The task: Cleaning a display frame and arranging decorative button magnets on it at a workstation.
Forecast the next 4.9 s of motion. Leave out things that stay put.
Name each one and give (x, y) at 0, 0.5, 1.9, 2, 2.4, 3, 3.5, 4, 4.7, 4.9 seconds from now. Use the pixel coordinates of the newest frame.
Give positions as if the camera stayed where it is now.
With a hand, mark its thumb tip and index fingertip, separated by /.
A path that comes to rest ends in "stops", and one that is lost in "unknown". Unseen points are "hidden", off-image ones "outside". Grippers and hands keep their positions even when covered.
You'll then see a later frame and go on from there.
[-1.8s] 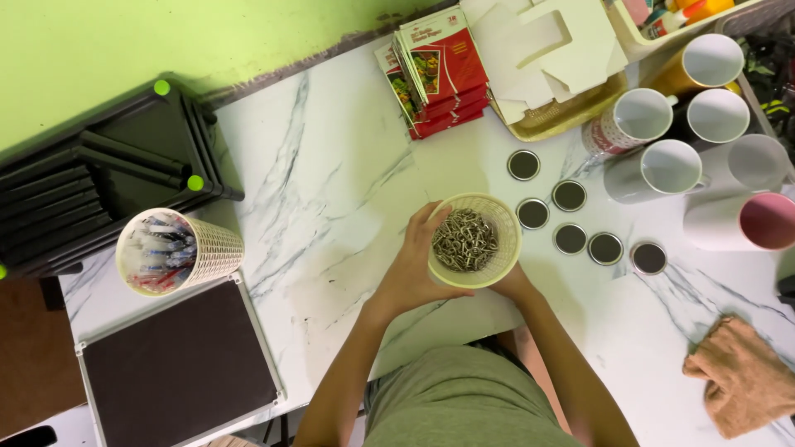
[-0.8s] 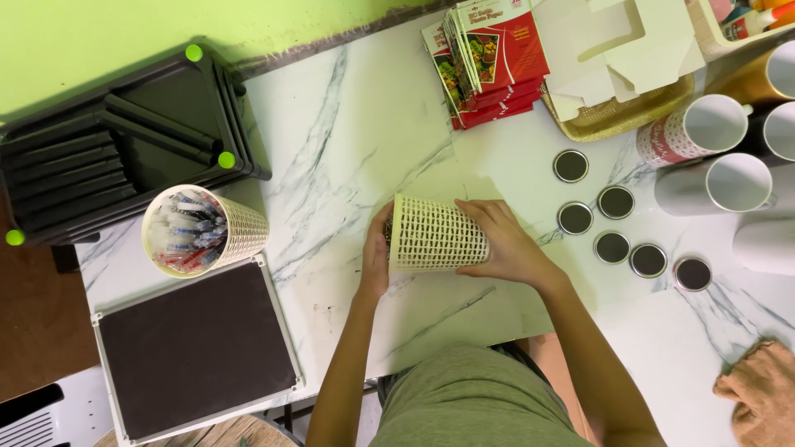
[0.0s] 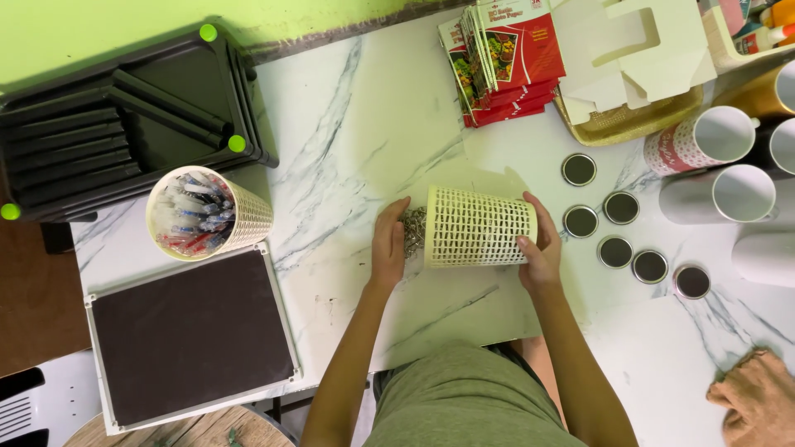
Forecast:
cream perforated plastic basket: (479, 228) (456, 233) (435, 233) (431, 234) (452, 223) (475, 229) (447, 243) (470, 252) (472, 255) (477, 251)
bunch of metal key rings: (415, 231) hidden hidden hidden (389, 239) (395, 224) (394, 204) stops
left hand: (398, 221)/(406, 201) (396, 230)/(401, 201) (404, 230)/(395, 203) (413, 232)/(395, 204) (405, 230)/(392, 210) (390, 225)/(398, 213) (419, 245)/(402, 211) (429, 246)/(421, 217) (441, 243)/(434, 217) (442, 239)/(438, 221)
right hand: (517, 238)/(525, 196) (500, 237)/(508, 186) (479, 234)/(486, 178) (473, 235)/(481, 178) (491, 224)/(499, 167) (530, 225)/(528, 171) (473, 265)/(485, 194) (486, 282)/(487, 219) (491, 283)/(507, 222) (501, 279)/(521, 217)

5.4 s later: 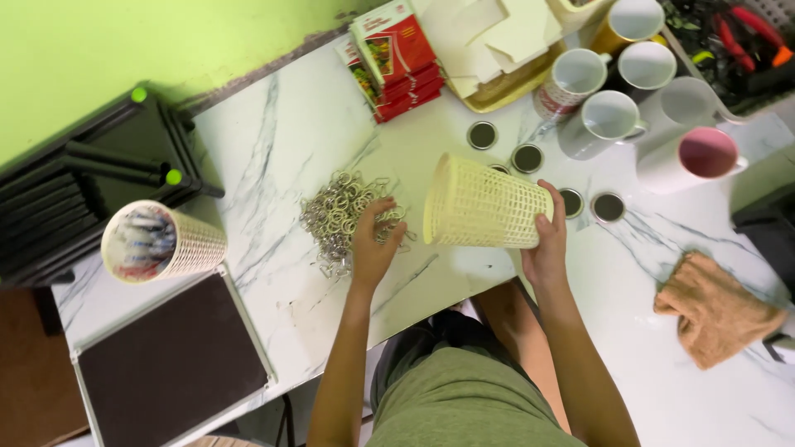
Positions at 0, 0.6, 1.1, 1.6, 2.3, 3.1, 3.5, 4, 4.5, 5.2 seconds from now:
cream perforated plastic basket: (484, 206) (643, 245) (717, 242) (746, 203) (746, 203) (746, 203) (746, 203) (746, 203) hidden hidden
green floral button magnet: (527, 158) (527, 158) (527, 158) (527, 158) (527, 158) (533, 169) (504, 180) (436, 212) (289, 334) (252, 381)
purple-blue button magnet: (498, 169) (498, 169) (498, 169) (498, 169) (498, 169) (503, 178) (456, 192) (380, 234) (276, 346) (254, 402)
left hand: (400, 225)/(394, 209) (620, 292)/(623, 190) (684, 286)/(694, 199) (592, 253)/(603, 238) (512, 193)/(515, 164) (511, 191)/(505, 170) (441, 180)/(473, 183) (360, 229)/(386, 215) (266, 346)/(283, 320) (265, 382)/(257, 374)
right hand: (532, 217)/(540, 183) (595, 296)/(662, 257) (666, 283)/(734, 271) (609, 292)/(635, 271) (529, 193)/(535, 160) (524, 190)/(534, 155) (498, 199)/(499, 167) (453, 209)/(429, 202) (315, 344)/(313, 314) (283, 389)/(249, 363)

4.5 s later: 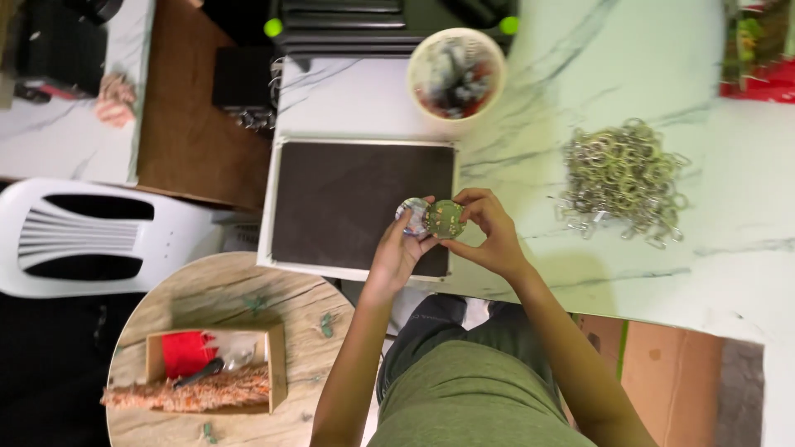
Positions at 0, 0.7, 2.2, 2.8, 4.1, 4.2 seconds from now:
green floral button magnet: (443, 220) (382, 228) (333, 196) (328, 175) stops
purple-blue button magnet: (412, 216) (359, 240) (313, 256) (315, 256) (319, 222) (317, 227)
left hand: (406, 209)/(429, 200) (382, 233)/(380, 222) (335, 247)/(332, 240) (301, 257)/(324, 239) (338, 260)/(300, 241) (339, 259)/(299, 239)
right hand: (447, 242)/(464, 218) (392, 249)/(385, 211) (349, 215)/(328, 189) (329, 238)/(316, 218) (331, 239)/(324, 208) (329, 243)/(323, 212)

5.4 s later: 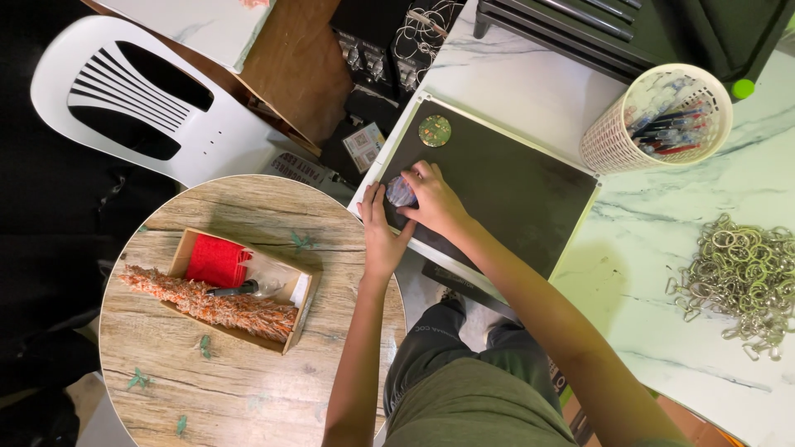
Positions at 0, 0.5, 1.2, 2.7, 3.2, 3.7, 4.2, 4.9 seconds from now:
purple-blue button magnet: (400, 191) (411, 199) (411, 199) (411, 199) (411, 199) (411, 199) (411, 199) (396, 214)
dark green patterned button magnet: hidden hidden outside outside outside (571, 287) (408, 283) (357, 254)
white floral button magnet: hidden hidden outside outside outside (620, 294) (422, 259) (370, 234)
left hand: (413, 221)/(381, 186) (462, 223)/(446, 192) outside outside (778, 320)/(792, 317) (552, 260)/(553, 242) (411, 258)/(411, 242) (367, 239)/(360, 227)
right hand: (403, 212)/(403, 175) (489, 232)/(497, 201) outside outside outside (583, 302)/(592, 286) (443, 260)/(441, 231) (394, 232)/(394, 210)

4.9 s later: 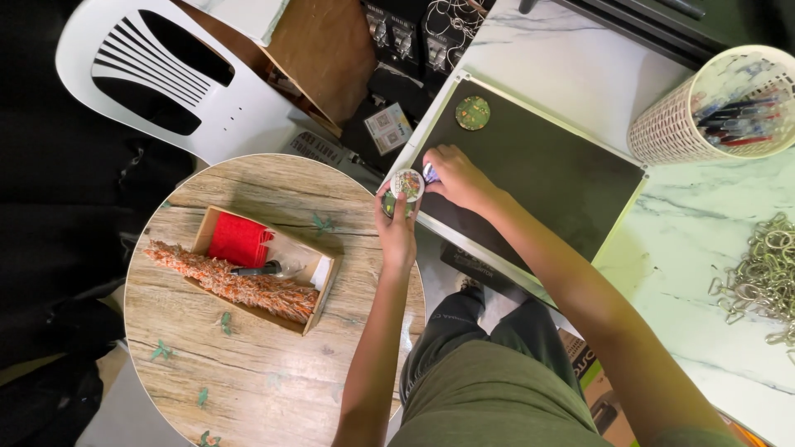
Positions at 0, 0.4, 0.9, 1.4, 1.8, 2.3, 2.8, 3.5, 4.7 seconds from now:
purple-blue button magnet: (431, 173) (446, 177) (519, 137) (535, 146) (535, 142) (536, 142) (540, 145) (540, 130) (540, 130)
dark green patterned button magnet: (394, 204) (397, 206) (435, 201) (451, 204) (454, 205) (455, 207) (471, 211) (489, 212) (543, 225)
white floral button magnet: (406, 186) (408, 186) (450, 185) (465, 189) (469, 189) (469, 191) (481, 191) (520, 210) (496, 219)
left hand: (400, 195)/(393, 184) (402, 195)/(395, 183) (438, 193)/(435, 180) (452, 194)/(449, 182) (455, 195)/(451, 183) (454, 196)/(451, 184) (455, 192)/(462, 181) (468, 194)/(490, 193) (493, 217)/(497, 183)
right hand: (428, 192)/(429, 168) (444, 195)/(444, 162) (519, 138)/(526, 119) (536, 143)/(540, 126) (516, 160)/(541, 122) (518, 157)/(537, 123) (519, 161)/(535, 131) (499, 222)/(509, 188) (508, 243)/(509, 198)

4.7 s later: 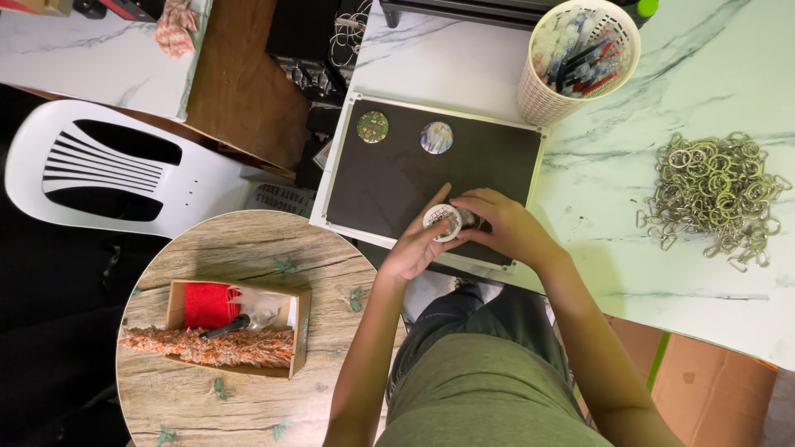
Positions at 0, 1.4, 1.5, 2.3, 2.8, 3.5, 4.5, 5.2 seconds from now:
dark green patterned button magnet: (465, 219) (469, 197) (468, 195) (473, 216) (457, 186) (477, 187) (502, 151) (501, 156)
white floral button magnet: (441, 222) (435, 214) (432, 214) (439, 215) (430, 203) (436, 210) stops
left hand: (446, 221)/(446, 189) (420, 202)/(447, 190) (418, 203)/(444, 190) (427, 203)/(454, 191) (416, 195)/(433, 177) (423, 197)/(444, 188) stops
right hand: (460, 242)/(451, 200) (471, 224)/(467, 172) (464, 223)/(469, 171) (494, 232)/(459, 187) (453, 222)/(476, 174) (478, 210)/(480, 161) (491, 174)/(502, 131) (492, 176)/(501, 136)

